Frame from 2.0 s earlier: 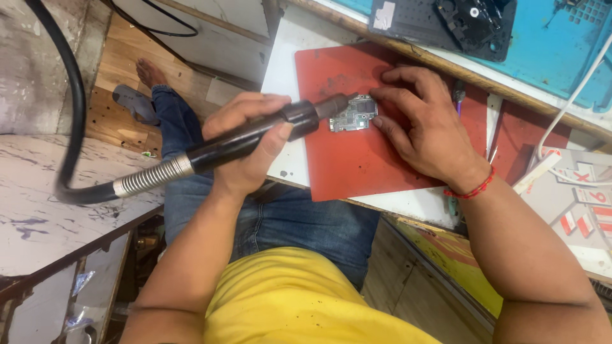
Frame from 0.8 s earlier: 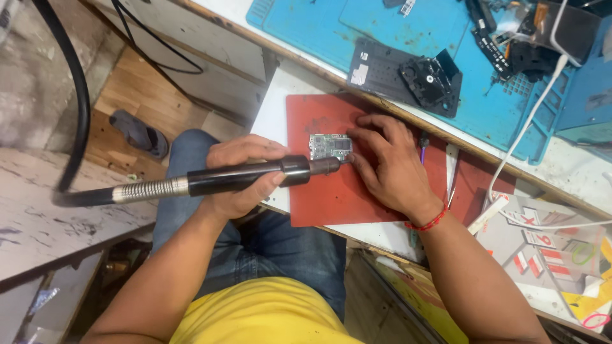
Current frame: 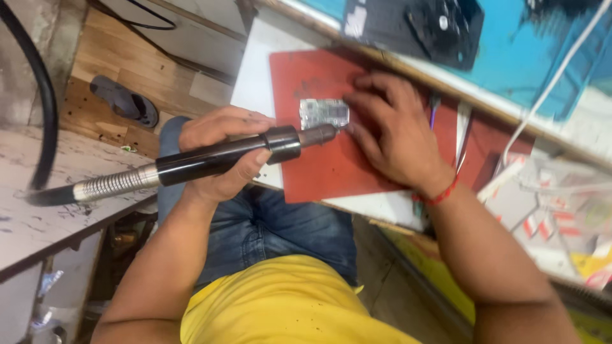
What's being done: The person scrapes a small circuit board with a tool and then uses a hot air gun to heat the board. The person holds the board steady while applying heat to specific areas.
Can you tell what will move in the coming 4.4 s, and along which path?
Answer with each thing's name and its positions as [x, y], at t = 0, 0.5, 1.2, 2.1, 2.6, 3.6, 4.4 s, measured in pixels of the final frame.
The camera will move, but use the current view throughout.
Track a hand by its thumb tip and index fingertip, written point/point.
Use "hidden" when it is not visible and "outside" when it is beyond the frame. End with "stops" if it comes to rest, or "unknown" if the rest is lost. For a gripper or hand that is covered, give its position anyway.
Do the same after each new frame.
left hand: [269, 152]/[265, 128] [261, 132]/[254, 111] [268, 133]/[257, 114] [266, 137]/[257, 116] [262, 135]/[255, 113] [277, 161]/[272, 142] [272, 149]/[264, 127]

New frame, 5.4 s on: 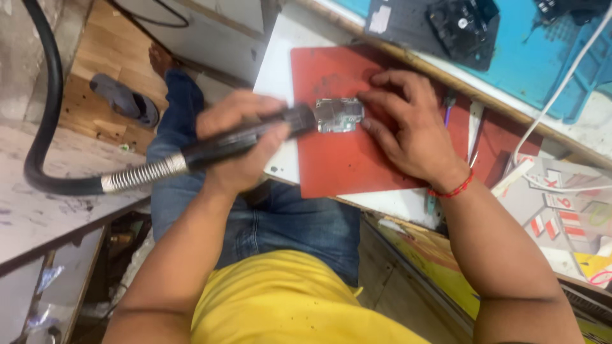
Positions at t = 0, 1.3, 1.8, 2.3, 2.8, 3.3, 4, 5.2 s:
black hot air gun: [229, 143] [230, 135] [235, 147] [229, 152] [235, 155] [240, 151] [229, 144] [245, 155]
left hand: [284, 118]/[276, 96] [282, 120]/[276, 99] [295, 140]/[286, 119] [287, 137]/[278, 116] [297, 146]/[288, 125] [295, 140]/[287, 117] [282, 127]/[274, 106] [301, 148]/[292, 127]

